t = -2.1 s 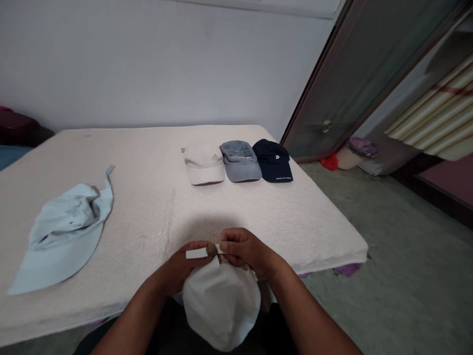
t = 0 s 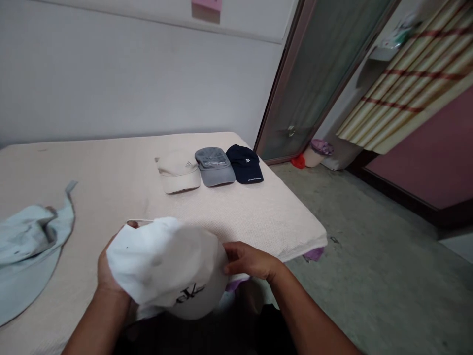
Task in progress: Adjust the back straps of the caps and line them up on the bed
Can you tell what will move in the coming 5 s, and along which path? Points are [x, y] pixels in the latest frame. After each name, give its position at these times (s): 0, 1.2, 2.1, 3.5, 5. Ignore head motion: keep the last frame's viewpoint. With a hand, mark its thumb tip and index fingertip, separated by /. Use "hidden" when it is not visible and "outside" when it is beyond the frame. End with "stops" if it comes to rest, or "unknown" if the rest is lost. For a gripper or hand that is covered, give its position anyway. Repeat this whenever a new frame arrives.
white cap with CK logo: [167, 268] [264, 209] stops
pale blue cap with polo logo: [28, 251] [28, 251] [28, 251] [159, 259] [173, 310]
right hand: [225, 270]/[215, 259] [236, 217]/[233, 215] [140, 265]/[129, 274] [163, 231]/[153, 233] [193, 235]/[190, 233]

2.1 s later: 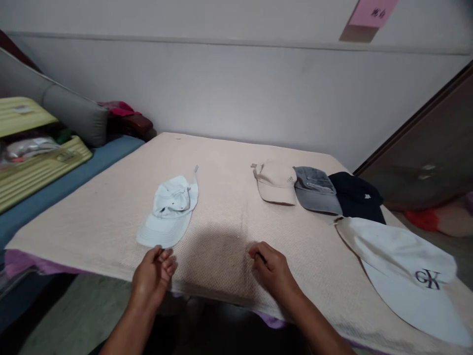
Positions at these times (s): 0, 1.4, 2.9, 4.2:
pale blue cap with polo logo: [170, 209] [269, 260] [284, 320] [283, 330]
left hand: [167, 248]/[159, 253] [248, 276]/[262, 278] [279, 284]/[283, 271] [302, 277]/[298, 280]
right hand: [259, 257]/[252, 260] [320, 244]/[295, 237] [354, 264]/[344, 258] [331, 258]/[309, 260]

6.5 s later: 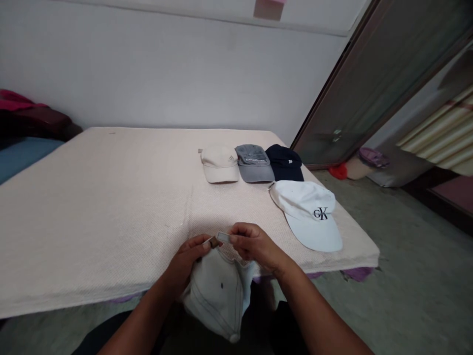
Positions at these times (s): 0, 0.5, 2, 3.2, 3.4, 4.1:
left hand: [213, 244]/[218, 244] [213, 247]/[218, 248] [218, 248]/[220, 253] [222, 251]/[219, 262] [222, 249]/[219, 259] [222, 247]/[220, 257]
right hand: [229, 238]/[230, 242] [227, 242]/[231, 249] [228, 249]/[231, 254] stops

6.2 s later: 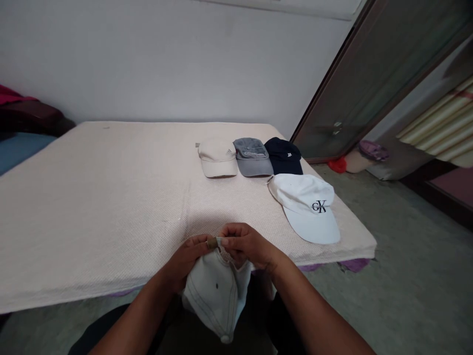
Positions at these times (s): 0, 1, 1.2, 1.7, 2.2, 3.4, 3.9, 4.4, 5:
pale blue cap with polo logo: [215, 292] [217, 291] [217, 292] [216, 287] [217, 289] [219, 286] [222, 286] [223, 286] [227, 279]
right hand: [221, 241]/[225, 243] [220, 243]/[221, 243] [220, 244]/[214, 241] [225, 233]/[226, 241] [220, 238]/[219, 238] [217, 239]/[217, 237] [218, 240]/[215, 237] [221, 237]/[217, 233] [226, 229]/[223, 226]

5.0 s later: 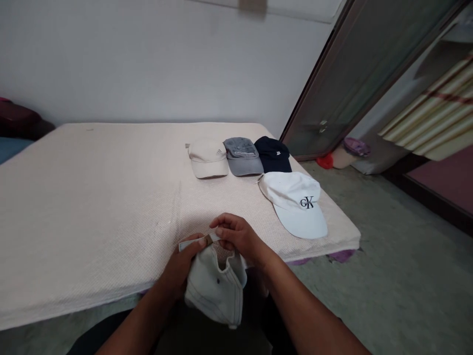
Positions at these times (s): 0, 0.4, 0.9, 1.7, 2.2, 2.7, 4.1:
pale blue cap with polo logo: [216, 281] [207, 248] [236, 215] stops
left hand: [208, 239]/[209, 246] [169, 208]/[177, 205] [224, 217]/[226, 214] [220, 274]/[177, 227] unknown
right hand: [215, 230]/[213, 228] [240, 230]/[237, 228] [253, 184]/[251, 178] [220, 213]/[231, 174] [322, 213]/[376, 109] unknown

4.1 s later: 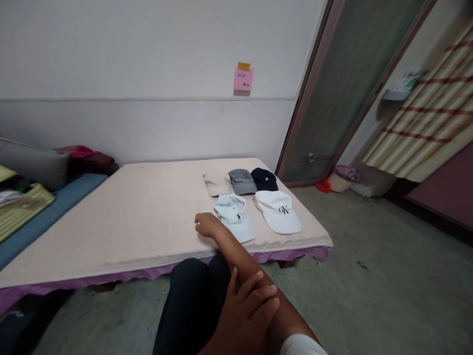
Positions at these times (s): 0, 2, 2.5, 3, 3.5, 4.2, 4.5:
pale blue cap with polo logo: [234, 215] [234, 215] [230, 219] [199, 246] [199, 233] [217, 294] [213, 295]
right hand: [194, 226]/[195, 222] [254, 232]/[258, 229] [246, 238]/[248, 233] [230, 261]/[224, 249] [235, 230]/[235, 225] [220, 261]/[207, 249] [213, 258]/[205, 256]

